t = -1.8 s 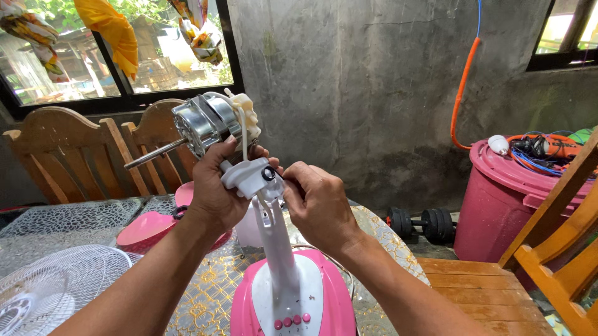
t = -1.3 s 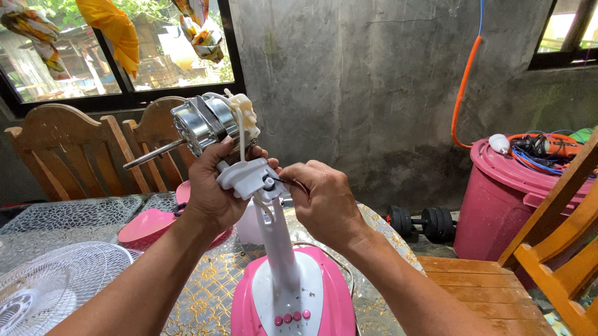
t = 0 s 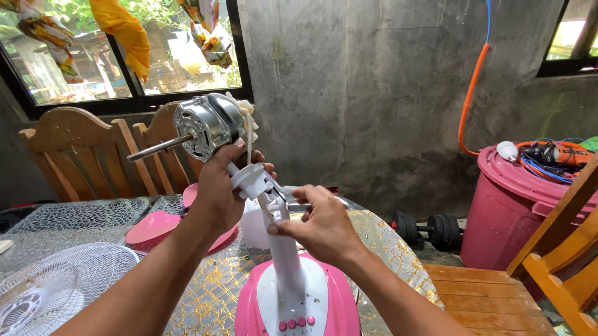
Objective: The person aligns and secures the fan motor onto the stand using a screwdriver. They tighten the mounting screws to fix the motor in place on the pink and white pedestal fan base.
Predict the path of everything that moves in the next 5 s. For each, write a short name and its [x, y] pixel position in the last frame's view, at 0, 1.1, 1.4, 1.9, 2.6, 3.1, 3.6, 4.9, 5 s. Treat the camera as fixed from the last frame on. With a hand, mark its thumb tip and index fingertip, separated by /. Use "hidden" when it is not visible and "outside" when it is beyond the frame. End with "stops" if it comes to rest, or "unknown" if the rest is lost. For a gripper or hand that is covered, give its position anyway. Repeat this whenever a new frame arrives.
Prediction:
silver fan motor with white bracket: [211, 126] [236, 121] [247, 120] [260, 117] [247, 120] [248, 119] [244, 114] [203, 111] [211, 115]
pink and white fan stand: [291, 283] [289, 284] [285, 287] [278, 285] [285, 280] [290, 273] [294, 276] [294, 290] [295, 290]
left hand: [239, 144]/[250, 146] [261, 147]/[270, 154] [271, 146]/[276, 154] [278, 145]/[283, 156] [268, 145]/[273, 155] [269, 145]/[274, 152] [266, 142]/[273, 146] [223, 140]/[251, 151] [229, 145]/[257, 156]
right hand: [270, 229]/[290, 196] [275, 235]/[279, 213] [274, 234]/[280, 212] [271, 236]/[275, 212] [273, 237]/[273, 212] [281, 235]/[275, 219] [276, 248]/[281, 225] [260, 256]/[279, 225] [264, 262]/[278, 228]

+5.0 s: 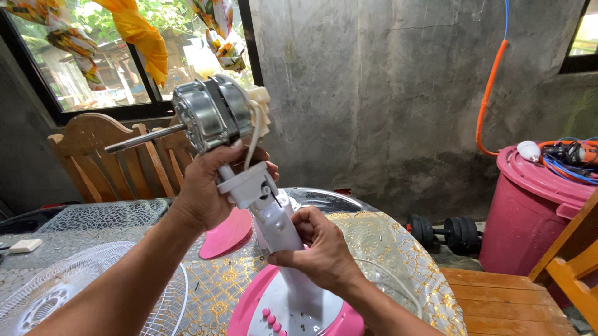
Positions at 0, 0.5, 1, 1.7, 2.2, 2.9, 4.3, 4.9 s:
silver fan motor with white bracket: [218, 114] [241, 112] [241, 110] [251, 121] [257, 123] [262, 136] [274, 132] [272, 131]
left hand: [235, 143]/[264, 154] [256, 153]/[284, 160] [259, 151]/[284, 156] [279, 153]/[289, 159] [282, 144]/[285, 157] [287, 166]/[295, 168] [292, 158]/[298, 168] [293, 153]/[296, 168]
right hand: [271, 261]/[286, 227] [302, 263]/[291, 226] [305, 259]/[288, 224] [300, 255]/[290, 228] [298, 252]/[289, 225] stops

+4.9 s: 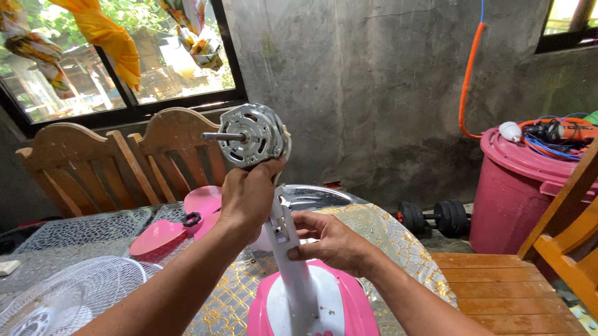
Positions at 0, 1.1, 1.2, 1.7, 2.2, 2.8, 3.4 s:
silver fan motor with white bracket: [253, 136] [260, 155] [260, 155] [260, 148] [258, 152] [260, 154] [256, 151]
pink and white fan stand: [301, 293] [301, 290] [300, 293] [304, 292] [308, 294] [309, 293] [316, 294]
left hand: [277, 158]/[282, 173] [284, 180]/[286, 191] [284, 182]/[286, 193] [282, 174]/[285, 191] [284, 178]/[287, 187] [282, 189]/[288, 184] [280, 178]/[287, 187]
right hand: [289, 256]/[277, 225] [290, 254]/[277, 228] [292, 254]/[278, 227] [289, 254]/[277, 228] [285, 246]/[273, 222] [279, 237]/[274, 218] [258, 256]/[273, 218]

